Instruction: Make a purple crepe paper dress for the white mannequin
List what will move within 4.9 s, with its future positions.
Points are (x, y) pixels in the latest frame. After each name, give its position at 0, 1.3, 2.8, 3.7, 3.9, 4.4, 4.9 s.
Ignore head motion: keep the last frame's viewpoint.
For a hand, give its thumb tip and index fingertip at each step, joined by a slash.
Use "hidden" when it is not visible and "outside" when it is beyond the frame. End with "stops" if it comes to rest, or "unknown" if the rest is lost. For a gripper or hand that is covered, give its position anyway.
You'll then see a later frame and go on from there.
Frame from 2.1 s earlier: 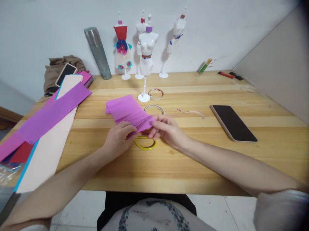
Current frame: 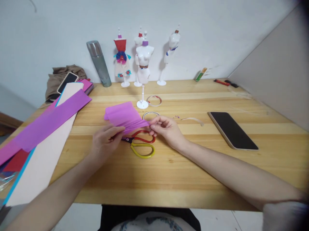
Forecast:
left hand: (123, 131)/(126, 132) (120, 129)/(120, 126) (123, 131)/(120, 131) stops

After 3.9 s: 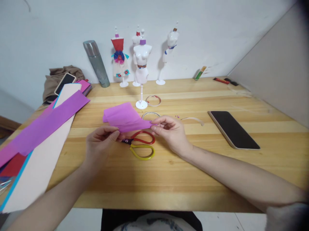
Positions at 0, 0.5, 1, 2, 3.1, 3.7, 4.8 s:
left hand: (120, 131)/(117, 131) (120, 133)/(116, 132) (120, 133)/(117, 131) (119, 131)/(120, 130) (120, 133)/(119, 132) (120, 133)/(120, 132) (126, 138)/(124, 125)

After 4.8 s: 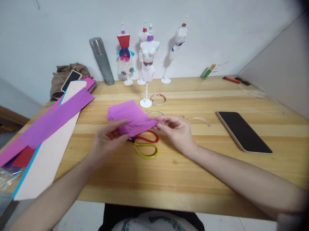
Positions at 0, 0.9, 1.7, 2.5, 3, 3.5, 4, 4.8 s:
left hand: (130, 135)/(128, 123) (127, 132)/(126, 129) (128, 132)/(125, 128) (124, 129)/(121, 129) (124, 131)/(121, 131) (124, 129)/(121, 128) (126, 130)/(124, 124) (132, 138)/(131, 128)

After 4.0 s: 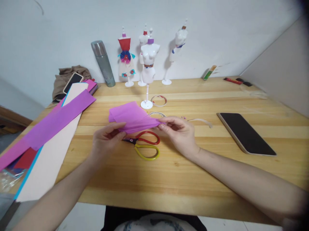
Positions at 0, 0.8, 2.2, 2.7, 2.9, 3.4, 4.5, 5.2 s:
left hand: (127, 132)/(125, 125) (133, 140)/(132, 130) (125, 133)/(122, 132) (127, 133)/(124, 132) (127, 132)/(125, 128) (124, 131)/(127, 130) (124, 132)/(121, 132) (125, 133)/(122, 132)
right hand: (158, 125)/(158, 122) (157, 124)/(158, 121) (157, 127)/(156, 123) (156, 126)/(157, 123) (156, 127)/(156, 123) (156, 126)/(155, 123) (154, 130)/(157, 129) (155, 130)/(159, 130)

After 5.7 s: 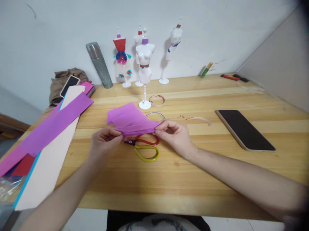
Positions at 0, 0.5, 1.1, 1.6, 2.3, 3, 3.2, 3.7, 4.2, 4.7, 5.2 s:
left hand: (124, 136)/(120, 137) (124, 136)/(120, 137) (124, 133)/(124, 130) (122, 132)/(124, 132) (121, 132)/(123, 130) (122, 132)/(121, 131) (124, 134)/(121, 132) (123, 134)/(121, 132) (122, 135)/(120, 133) (123, 135)/(121, 133) (125, 135)/(124, 131)
right hand: (153, 132)/(157, 131) (152, 131)/(157, 130) (153, 130)/(152, 125) (153, 129)/(151, 126) (153, 129)/(153, 130) (153, 131)/(155, 130) (153, 130)/(155, 130) (154, 130)/(156, 130) (153, 132)/(156, 134) (152, 131)/(157, 132) (153, 130)/(156, 130)

